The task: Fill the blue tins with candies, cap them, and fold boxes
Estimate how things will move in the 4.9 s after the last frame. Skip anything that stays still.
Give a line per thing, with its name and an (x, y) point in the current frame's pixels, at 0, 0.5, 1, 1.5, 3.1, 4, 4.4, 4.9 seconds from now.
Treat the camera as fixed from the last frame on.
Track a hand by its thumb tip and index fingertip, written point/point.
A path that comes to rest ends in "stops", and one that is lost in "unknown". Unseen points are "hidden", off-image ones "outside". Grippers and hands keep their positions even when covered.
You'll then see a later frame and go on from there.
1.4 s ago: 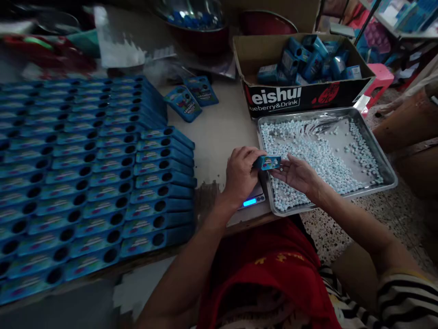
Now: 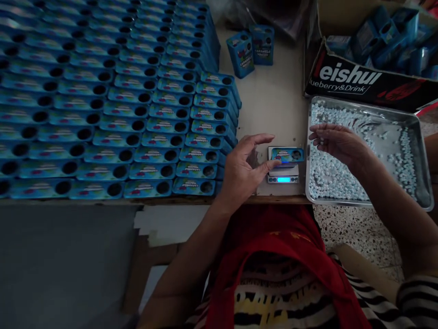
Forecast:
blue candy tin: (287, 157) (287, 157) (298, 155) (208, 9) (221, 70) stops
blue candy tin: (241, 54) (241, 54) (241, 54) (243, 55) (291, 161) (287, 155) (342, 146) (336, 146)
left hand: (281, 161)/(273, 139) (291, 158)/(298, 144) (295, 161)/(303, 153) (215, 19)/outside (257, 170)/(265, 162) (285, 159)/(283, 148) (333, 141)/(346, 144) (331, 142)/(341, 144)
right hand: (313, 132)/(312, 130) (322, 119)/(313, 134) (319, 145)/(322, 146) (250, 44)/(245, 39) (332, 170)/(334, 167) (325, 161)/(323, 158) (342, 140)/(334, 146) (338, 146)/(336, 147)

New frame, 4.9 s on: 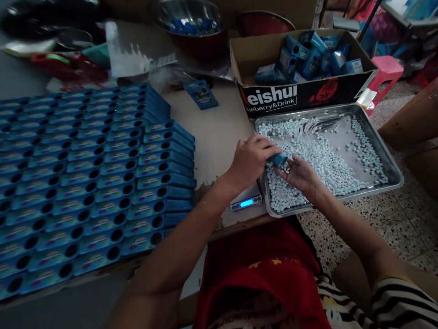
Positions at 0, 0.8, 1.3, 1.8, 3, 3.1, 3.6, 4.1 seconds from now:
blue candy tin: (275, 157) (226, 181) (226, 181) (226, 181) (243, 154) (254, 156) (262, 160) (225, 177)
left hand: (271, 155)/(282, 153) (222, 194)/(201, 173) (144, 204)/(125, 178) (198, 192)/(192, 165) (244, 159)/(257, 152) (251, 157)/(261, 149) (255, 161)/(269, 156) (232, 182)/(220, 171)
right hand: (290, 153)/(289, 155) (248, 163)/(252, 161) (228, 152)/(236, 155) (231, 161)/(238, 160) (276, 145)/(268, 153) (280, 147)/(272, 154) (281, 151)/(274, 155) (277, 167)/(274, 164)

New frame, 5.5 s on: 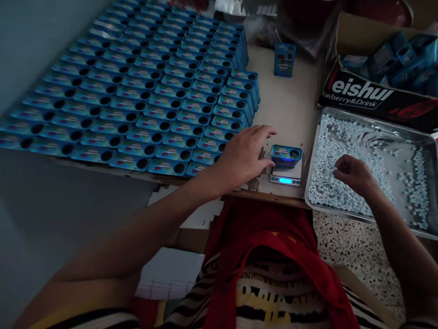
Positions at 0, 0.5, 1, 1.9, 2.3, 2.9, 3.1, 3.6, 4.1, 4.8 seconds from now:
blue candy tin: (286, 156) (303, 161) (306, 153) (293, 161) (293, 161) (293, 161) (293, 161) (303, 163) (250, 49) (253, 78)
blue candy tin: (285, 59) (285, 59) (285, 59) (285, 59) (285, 59) (285, 59) (285, 59) (285, 59) (285, 59) (292, 140)
left hand: (271, 161)/(277, 137) (290, 161)/(301, 153) (297, 157)/(299, 147) (283, 171)/(281, 144) (280, 163)/(282, 146) (279, 160)/(280, 145) (280, 160)/(283, 145) (295, 164)/(305, 158) (252, 54)/(260, 41) (266, 84)/(263, 73)
right hand: (334, 173)/(336, 170) (328, 152)/(319, 156) (324, 163)/(321, 158) (305, 171)/(290, 146) (336, 150)/(338, 140) (309, 156)/(307, 157) (306, 157)/(304, 159) (335, 133)/(332, 133) (293, 61)/(291, 54) (298, 138)/(298, 141)

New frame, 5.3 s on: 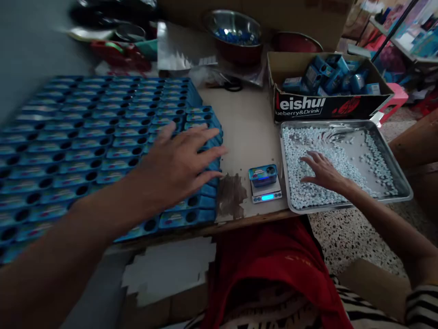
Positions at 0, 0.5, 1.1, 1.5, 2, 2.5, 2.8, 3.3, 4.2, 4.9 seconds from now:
blue candy tin: (263, 175) (263, 175) (263, 175) (262, 173) (260, 173) (262, 173) (276, 168) (309, 160) (262, 175) (249, 173)
left hand: (214, 167)/(225, 152) (228, 194)/(241, 182) (255, 190)/(244, 173) (259, 187)/(250, 170) (260, 185)/(252, 167) (262, 184)/(256, 170) (269, 170)/(277, 163) (305, 155)/(314, 157) (269, 182)/(257, 169) (218, 179)/(195, 158)
right hand: (298, 178)/(298, 161) (302, 175)/(303, 173) (307, 169)/(309, 166) (302, 161)/(304, 162) (274, 155)/(280, 161) (262, 153)/(272, 163) (299, 159)/(297, 160) (312, 159)/(306, 161) (305, 159)/(305, 161) (270, 151)/(272, 153)

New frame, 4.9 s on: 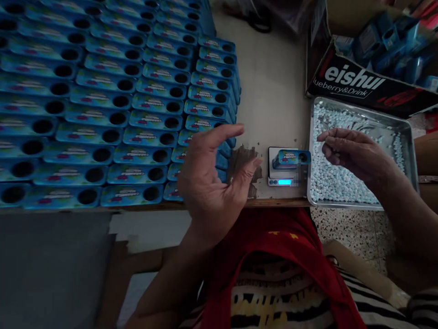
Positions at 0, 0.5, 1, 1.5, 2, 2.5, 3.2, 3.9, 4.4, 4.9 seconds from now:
blue candy tin: (292, 159) (292, 159) (318, 158) (307, 148) (291, 162) (291, 162) (291, 162) (318, 156) (319, 154) (314, 154)
left hand: (262, 160)/(244, 127) (281, 166)/(266, 138) (308, 156)/(322, 153) (304, 155)/(298, 139) (289, 171)/(280, 148) (267, 170)/(251, 140) (280, 171)/(267, 142) (306, 155)/(320, 149) (308, 160)/(327, 153) (308, 160)/(323, 153)
right hand: (322, 138)/(320, 140) (323, 144)/(319, 145) (340, 145)/(330, 147) (325, 154)/(322, 151) (327, 158)/(328, 151) (323, 148)/(322, 146) (332, 146)/(332, 149) (337, 149)/(325, 157) (327, 154)/(325, 155) (325, 159)/(325, 157)

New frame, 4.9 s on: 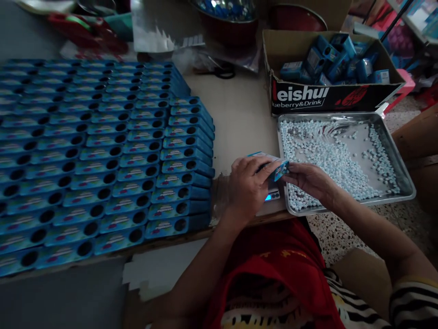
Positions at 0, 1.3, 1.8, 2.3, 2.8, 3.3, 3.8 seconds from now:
blue candy tin: (273, 166) (246, 154) (185, 63) (176, 78) hidden hidden hidden
blue candy tin: hidden hidden hidden hidden (315, 49) (326, 45) (359, 41)
blue candy tin: hidden hidden hidden hidden (345, 43) (367, 29) (385, 40)
left hand: (269, 173)/(282, 163) (250, 160)/(236, 145) (182, 66)/(181, 51) (202, 71)/(192, 71) (306, 55)/(320, 33) (333, 48)/(328, 45) (356, 13)/(344, 39)
right hand: (288, 168)/(288, 166) (306, 165)/(308, 153) (316, 195)/(316, 178) (356, 168)/(352, 161) (341, 50)/(346, 33) (363, 27)/(366, 27) (387, 27)/(377, 45)

